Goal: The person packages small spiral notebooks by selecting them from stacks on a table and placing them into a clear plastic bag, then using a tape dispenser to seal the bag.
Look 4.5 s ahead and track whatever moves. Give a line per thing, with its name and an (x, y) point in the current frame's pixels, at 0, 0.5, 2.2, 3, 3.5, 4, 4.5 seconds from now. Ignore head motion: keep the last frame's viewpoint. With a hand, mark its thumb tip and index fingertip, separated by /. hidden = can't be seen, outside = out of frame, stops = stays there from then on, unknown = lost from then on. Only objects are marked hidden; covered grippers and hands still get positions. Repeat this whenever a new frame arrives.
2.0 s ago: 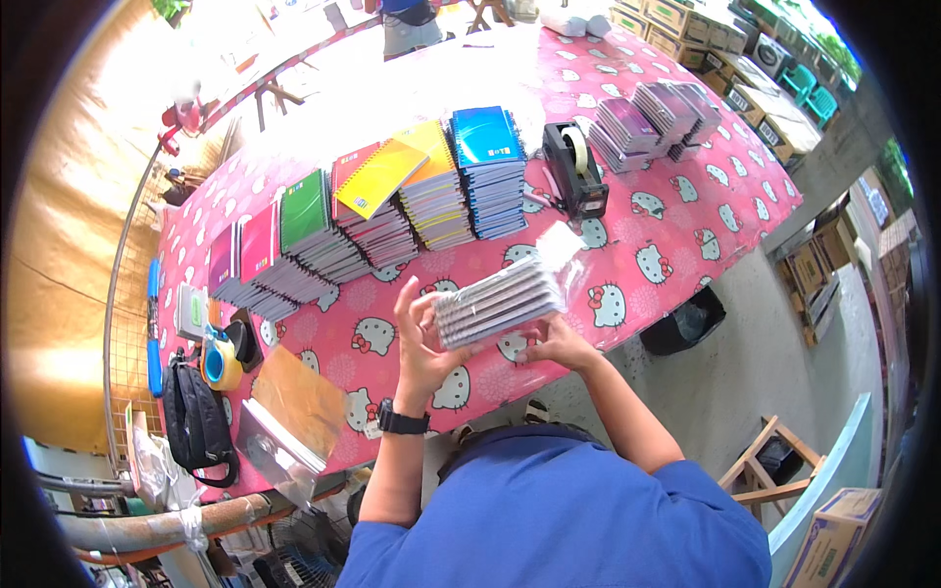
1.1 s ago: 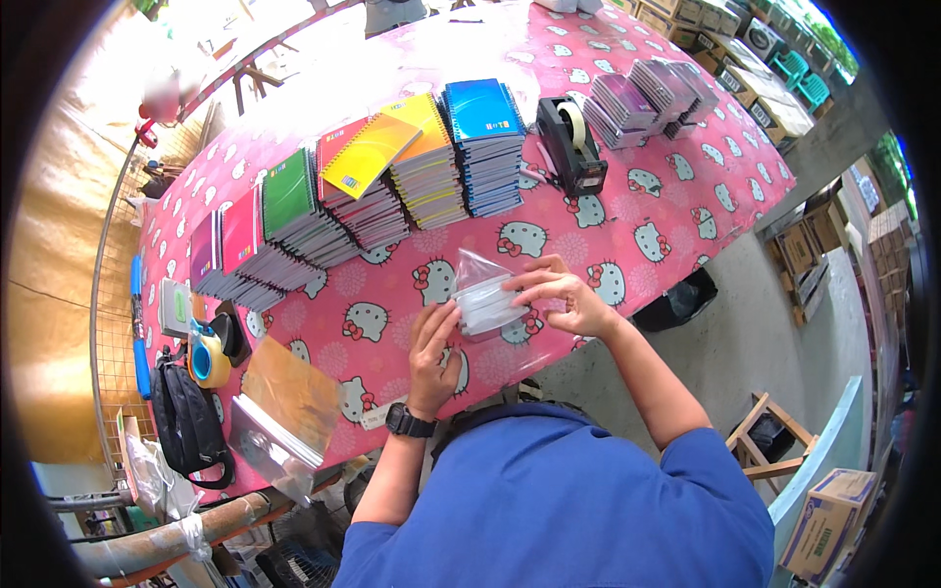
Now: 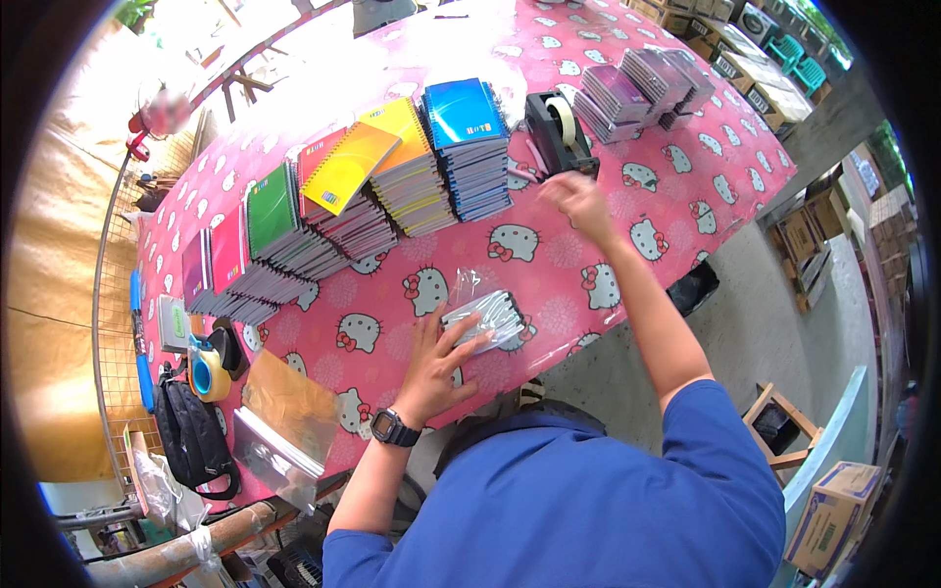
left hand: (473, 382)/(492, 336) (480, 372)/(494, 330) (494, 366)/(469, 294) (486, 346)/(466, 313) (516, 378)/(496, 332) (513, 384)/(500, 333) (499, 378)/(509, 318)
right hand: (545, 191)/(546, 188) (599, 173)/(601, 180) (499, 335)/(487, 311) (484, 312)/(493, 306) (585, 149)/(594, 153) (503, 274)/(509, 274) (486, 320)/(504, 302)

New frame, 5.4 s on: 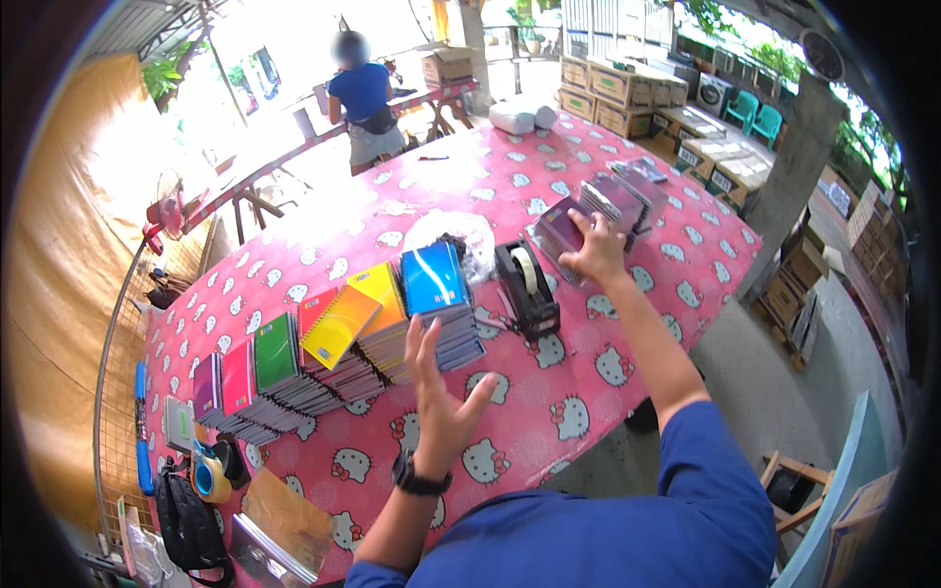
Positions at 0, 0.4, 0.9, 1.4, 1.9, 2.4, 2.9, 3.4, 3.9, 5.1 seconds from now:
clear plastic wrapping sheet: hidden hidden hidden (255, 576) (329, 412) (355, 491) (330, 501) (374, 491) (387, 477) (362, 503)
pack of clear plastic sheets: (279, 534) (279, 534) (287, 540) (300, 530) (291, 532) stops
left hand: (489, 377)/(433, 326) (344, 509)/(328, 501) outside outside (267, 587)/(247, 587) (292, 509)/(297, 509) (275, 516)/(266, 512) (352, 493)/(337, 481) (413, 497)/(393, 470) (297, 551)/(285, 541)
right hand: (565, 260)/(575, 214) (534, 235)/(536, 214) (321, 577)/(315, 576) outside/(309, 581) (411, 412)/(409, 413) (521, 382)/(512, 394) (379, 497)/(380, 485) (445, 495)/(441, 471) (405, 420)/(401, 393) (220, 406)/(212, 390)

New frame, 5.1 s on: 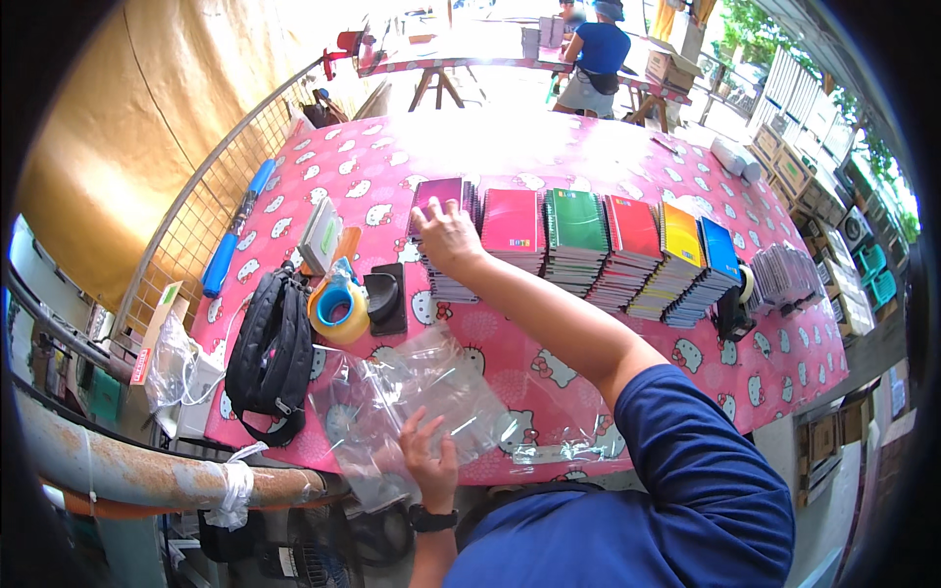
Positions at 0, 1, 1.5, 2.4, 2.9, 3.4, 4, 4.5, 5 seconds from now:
purple spiral notebook: (438, 206) (537, 361) (581, 398) hidden hidden hidden hidden hidden hidden
pink spiral notebook: (512, 220) (527, 302) (590, 399) (592, 398) hidden hidden hidden hidden hidden
green spiral notebook: (576, 220) (576, 220) (574, 220) (613, 327) (587, 408) (588, 405) (589, 407) (592, 414) (592, 414)
red spiral notebook: (632, 226) (632, 226) (632, 226) (632, 226) (632, 227) (651, 226) (619, 369) (618, 386) (625, 372)
left hand: (449, 437)/(443, 421) (523, 368)/(519, 347) (592, 398)/(575, 384) (563, 374)/(574, 380) (585, 395)/(571, 381) (569, 391)/(568, 380) (572, 390)/(569, 378) (569, 388)/(550, 354) (611, 392)/(618, 369)
right hand: (431, 236)/(429, 214) (565, 308)/(575, 270) (552, 244)/(551, 219) (648, 330)/(654, 329) (612, 249)/(603, 228) (679, 246)/(685, 243) (637, 406)/(646, 402) (648, 409)/(655, 410) (657, 395)/(661, 387)

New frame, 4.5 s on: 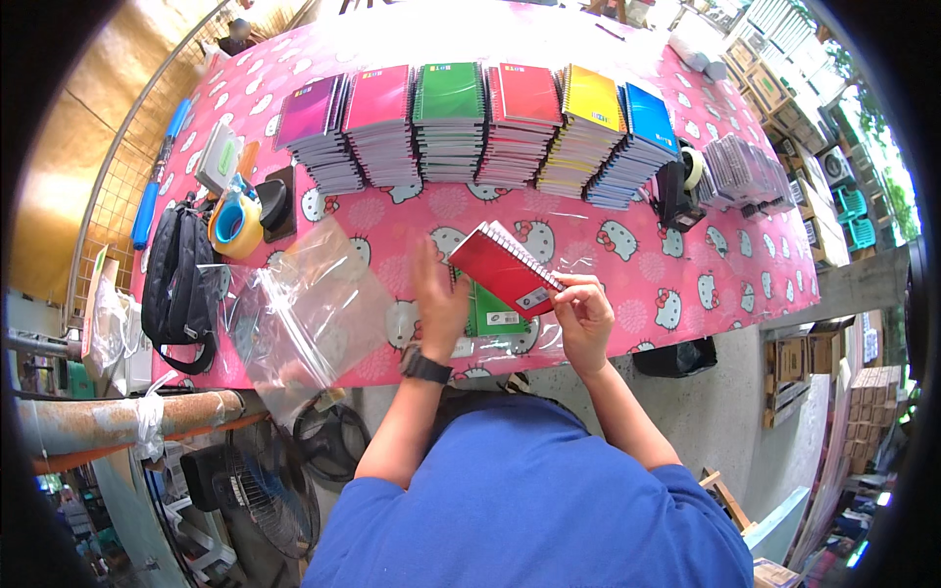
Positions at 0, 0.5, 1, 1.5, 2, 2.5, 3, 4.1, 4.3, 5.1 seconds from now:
green spiral notebook: (497, 306) (497, 306) (497, 306) (497, 306) (497, 306) (497, 306) (497, 306) (465, 284) hidden hidden
red spiral notebook: (507, 269) (502, 250) (492, 241) (499, 249) (503, 239) (520, 242) (528, 252) (501, 296) (487, 296) (498, 299)
left hand: (463, 274)/(436, 236) (494, 275)/(497, 246) (482, 281)/(496, 252) (485, 287)/(504, 259) (495, 275)/(506, 254) (505, 273)/(516, 252) (508, 268)/(510, 253) (486, 291)/(463, 269) (485, 287)/(469, 269) (485, 290)/(459, 272)
right hand: (552, 298)/(559, 299) (550, 280)/(554, 269) (525, 296)/(528, 292) (526, 298)/(529, 299) (529, 286)/(526, 289) (535, 279)/(531, 283) (559, 272)/(560, 270) (507, 288)/(522, 274) (502, 288)/(519, 273) (608, 138)/(603, 122)

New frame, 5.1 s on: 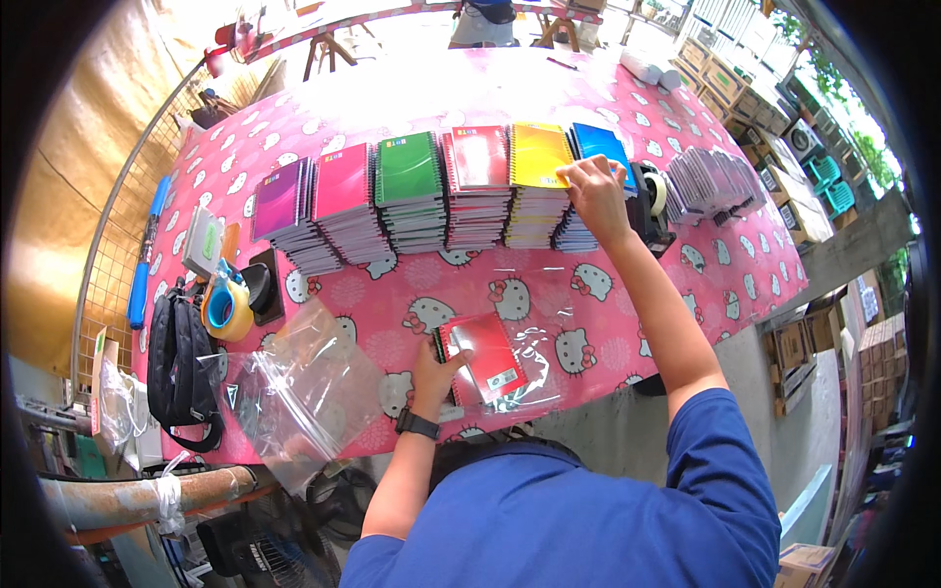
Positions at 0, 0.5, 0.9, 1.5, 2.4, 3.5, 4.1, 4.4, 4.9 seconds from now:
yellow-orange spiral notebook: (541, 156) (562, 143) (538, 233) (494, 353) (500, 340) hidden hidden hidden hidden
yellow spiral notebook: hidden (560, 147) (542, 188) (473, 328) (494, 324) hidden hidden hidden hidden
blue spiral notebook: (603, 153) (603, 153) (603, 153) (603, 153) (506, 368) (495, 354) (515, 347) (517, 353) (484, 338)
left hand: (470, 351)/(444, 335) (468, 347)/(444, 331) (467, 349)/(447, 331) (468, 349)/(448, 331) (489, 363)/(451, 315) (493, 361)/(463, 324) (512, 362)/(488, 324) (511, 363)/(495, 328) (486, 344)/(472, 333)
right hand: (567, 185)/(560, 170) (584, 155)/(585, 146) (579, 190)/(569, 191) (600, 181)/(623, 152) (506, 350)/(516, 305) (497, 366)/(495, 314) (512, 370)/(493, 329) (516, 373)/(495, 334) (558, 309)/(564, 294)

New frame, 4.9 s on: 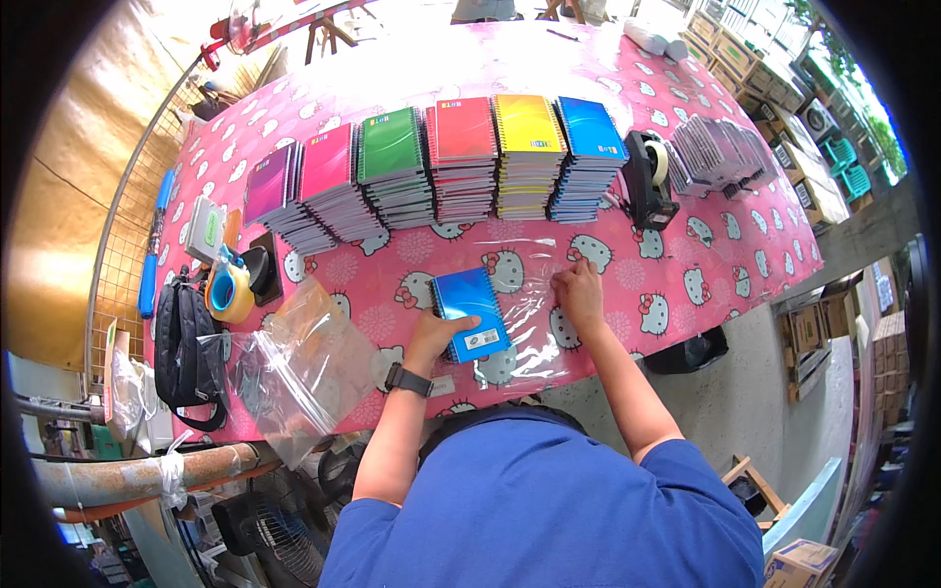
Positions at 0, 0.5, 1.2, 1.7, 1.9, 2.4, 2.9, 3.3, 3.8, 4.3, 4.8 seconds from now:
clear plastic wrapping sheet: (503, 316) (496, 313) (473, 317) (474, 313) (473, 321) (467, 314) (454, 315) (461, 309) (432, 321) (430, 322) (461, 313)
blue spiral notebook: (470, 313) (467, 312) (466, 307) (462, 299) (462, 303) (456, 303) (464, 298) (477, 291) (471, 296) (459, 303) (460, 306)
left hand: (477, 319)/(466, 308) (456, 362)/(419, 304) (472, 328)/(435, 298) (461, 314)/(435, 293) (449, 306)/(435, 293) (456, 313)/(433, 289) (443, 317)/(430, 298) (418, 318)/(430, 307) (380, 314)/(371, 303) (409, 347)/(406, 334) (427, 338)/(431, 323)
right hand: (556, 282)/(562, 267) (542, 325)/(548, 312) (511, 305)/(518, 292) (474, 310)/(487, 274) (478, 316)/(490, 275) (466, 313)/(469, 262) (468, 310)/(469, 287) (458, 320)/(466, 278) (460, 321)/(464, 280) (460, 324)/(454, 305) (452, 314)/(463, 312)

